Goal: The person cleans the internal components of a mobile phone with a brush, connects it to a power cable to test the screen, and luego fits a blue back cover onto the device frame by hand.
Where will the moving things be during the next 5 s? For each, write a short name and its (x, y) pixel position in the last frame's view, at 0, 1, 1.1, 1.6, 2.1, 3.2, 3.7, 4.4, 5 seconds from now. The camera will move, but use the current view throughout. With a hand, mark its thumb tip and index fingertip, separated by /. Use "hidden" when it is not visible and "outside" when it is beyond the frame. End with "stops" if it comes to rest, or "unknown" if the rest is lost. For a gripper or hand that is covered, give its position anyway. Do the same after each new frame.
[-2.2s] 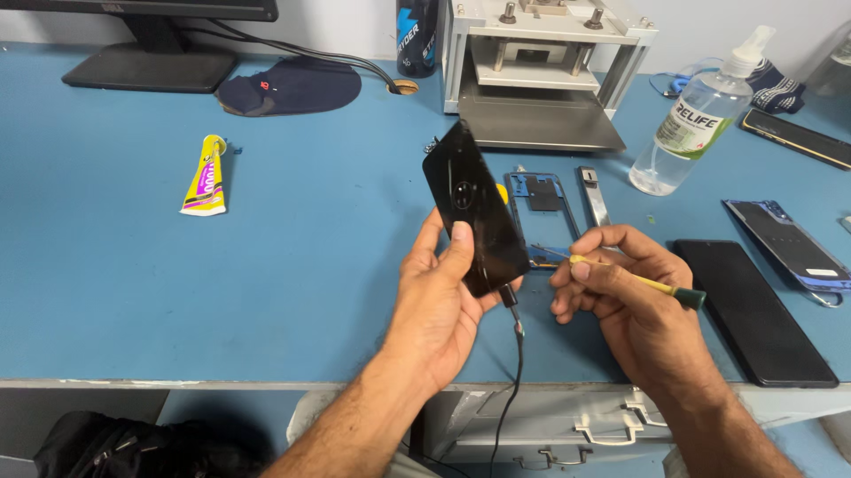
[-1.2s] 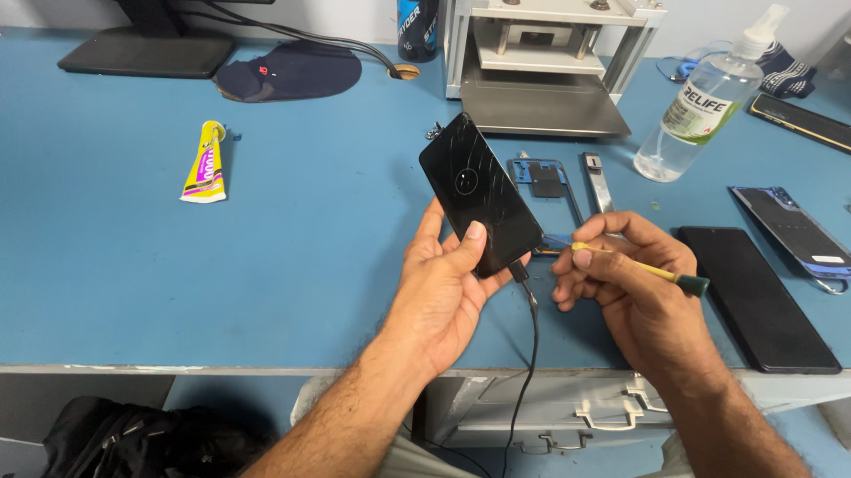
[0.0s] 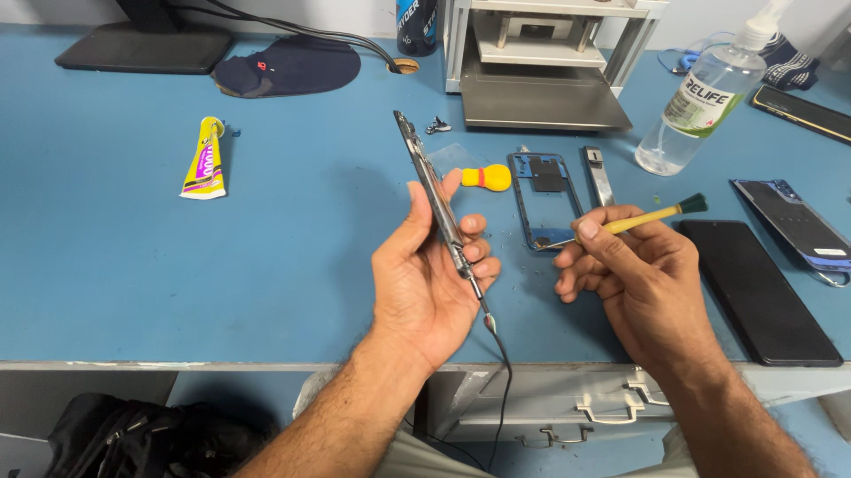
yellow screwdriver with green cap: (630, 223) (618, 217) (624, 217) (634, 237) (700, 224) (666, 204) (689, 195) (676, 191) (683, 193)
black charging cable: (509, 372) (491, 372) (492, 372) (490, 374) stops
left hand: (406, 183)/(461, 173) (391, 181)/(466, 174) (390, 181)/(465, 174) (390, 184)/(465, 175) (388, 182)/(464, 175) (386, 183)/(463, 177) (386, 184)/(461, 177) (386, 184)/(463, 177) (394, 183)/(465, 177)
right hand: (596, 228)/(578, 230) (597, 223)/(576, 236) (595, 234)/(576, 230) (620, 233)/(588, 212) (669, 212)/(670, 202) (658, 227)/(666, 189) (643, 238)/(668, 184) (644, 238)/(668, 180) (642, 230)/(666, 183)

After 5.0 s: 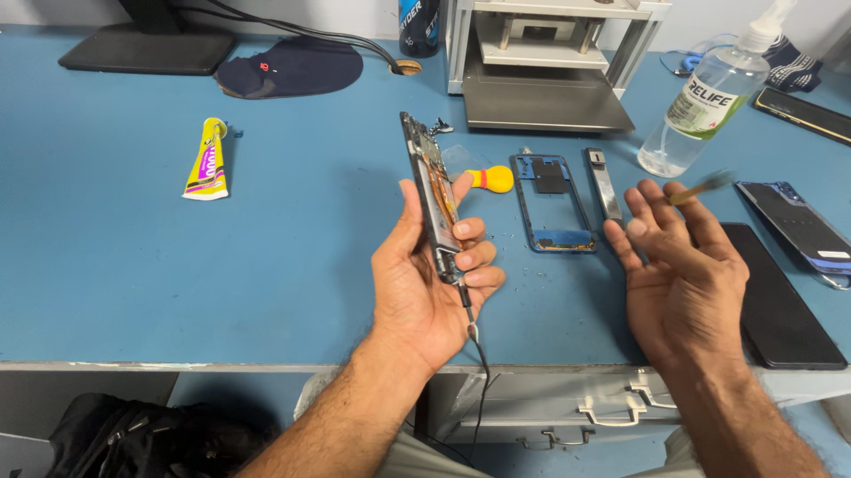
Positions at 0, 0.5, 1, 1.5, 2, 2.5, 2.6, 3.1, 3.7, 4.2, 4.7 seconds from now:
black smartphone with exposed back: (433, 197) (435, 196) (495, 202) (484, 198) (484, 196) (462, 190) (464, 190) (461, 191) (507, 194) (475, 187) (473, 190)
yellow screwdriver with green cap: (686, 195) (690, 230) (696, 214) (702, 213) (702, 213) (692, 230) (701, 229) (701, 227) (699, 227) (741, 119) (560, 173)
black charging cable: (487, 374) (487, 372) (512, 365) (515, 367) (513, 371) (497, 368) (490, 367) (488, 369) (500, 368) (474, 364) (463, 371)
left hand: (397, 184)/(468, 178) (408, 185)/(471, 179) (494, 233)/(470, 184) (481, 226)/(470, 185) (483, 229)/(470, 182) (480, 251)/(495, 190) (480, 256)/(499, 191) (477, 258)/(498, 189) (498, 233)/(481, 184) (468, 234)/(503, 195) (461, 233)/(489, 216)
right hand: (645, 232)/(669, 185) (670, 213)/(682, 211) (665, 205)/(671, 229) (667, 210)/(671, 229) (662, 207)/(667, 232) (664, 214)/(661, 207) (671, 209)/(666, 204) (672, 209)/(666, 209) (673, 210)/(667, 205) (658, 138)/(643, 147) (506, 181)/(510, 170)

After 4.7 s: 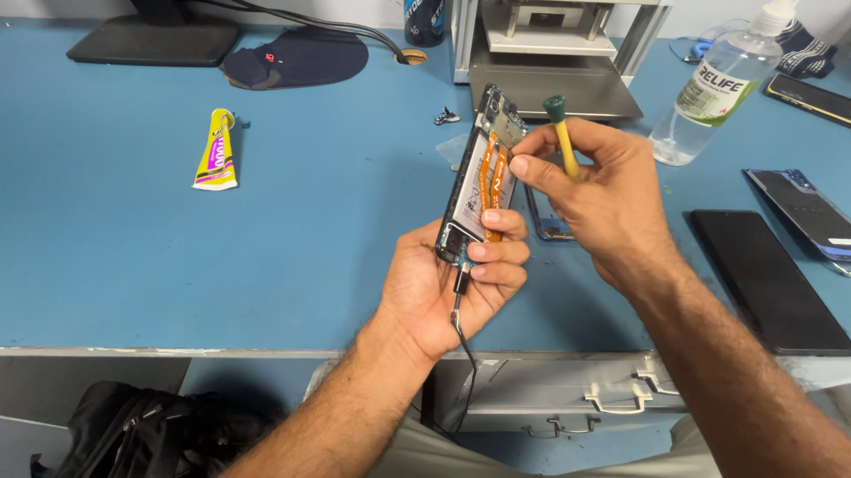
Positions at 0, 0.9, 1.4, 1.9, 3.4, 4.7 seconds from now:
black smartphone with exposed back: (481, 177) (509, 179) (513, 180) (519, 178) (487, 177) (445, 175)
yellow screwdriver with green cap: (569, 159) (581, 158) (585, 151) (575, 157) (591, 229) (556, 251)
black charging cable: (471, 357) (469, 358) (462, 364) (474, 362) (512, 353) (527, 343)
left hand: (468, 220)/(497, 203) (481, 227)/(532, 209) (487, 222)/(537, 210) (494, 226)/(523, 163) (485, 201)/(487, 178) (452, 192)/(453, 183)
right hand: (514, 167)/(518, 156) (563, 165)/(566, 154) (564, 162)/(582, 155) (572, 155)/(558, 153) (564, 209)/(546, 231) (513, 252)/(512, 250)

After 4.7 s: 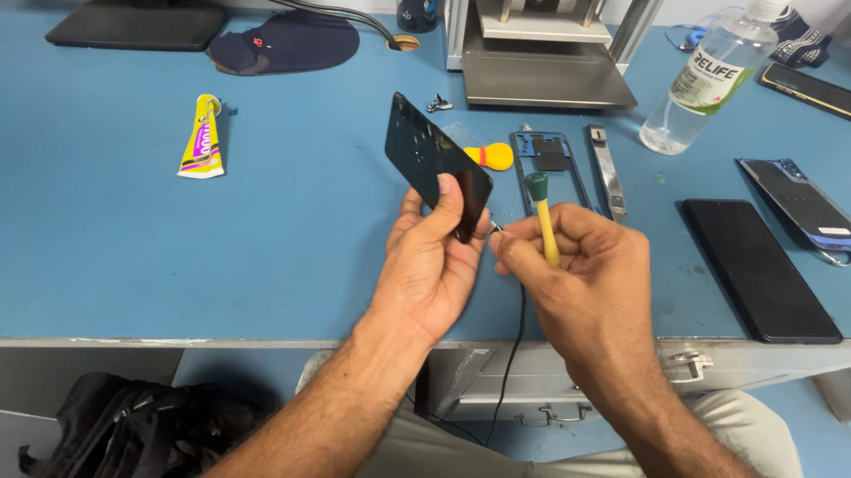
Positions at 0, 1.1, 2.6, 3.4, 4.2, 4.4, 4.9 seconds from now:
black smartphone with exposed back: (436, 162) (442, 155) (493, 164) stops
yellow screwdriver with green cap: (549, 239) (539, 222) (599, 220) stops
black charging cable: (520, 332) (515, 334) (498, 346) stops
left hand: (444, 179)/(444, 170) (458, 185)/(450, 159) (488, 199)/(484, 156) stops
right hand: (505, 240)/(505, 238) (490, 234)/(497, 237) (605, 180)/(560, 208) stops

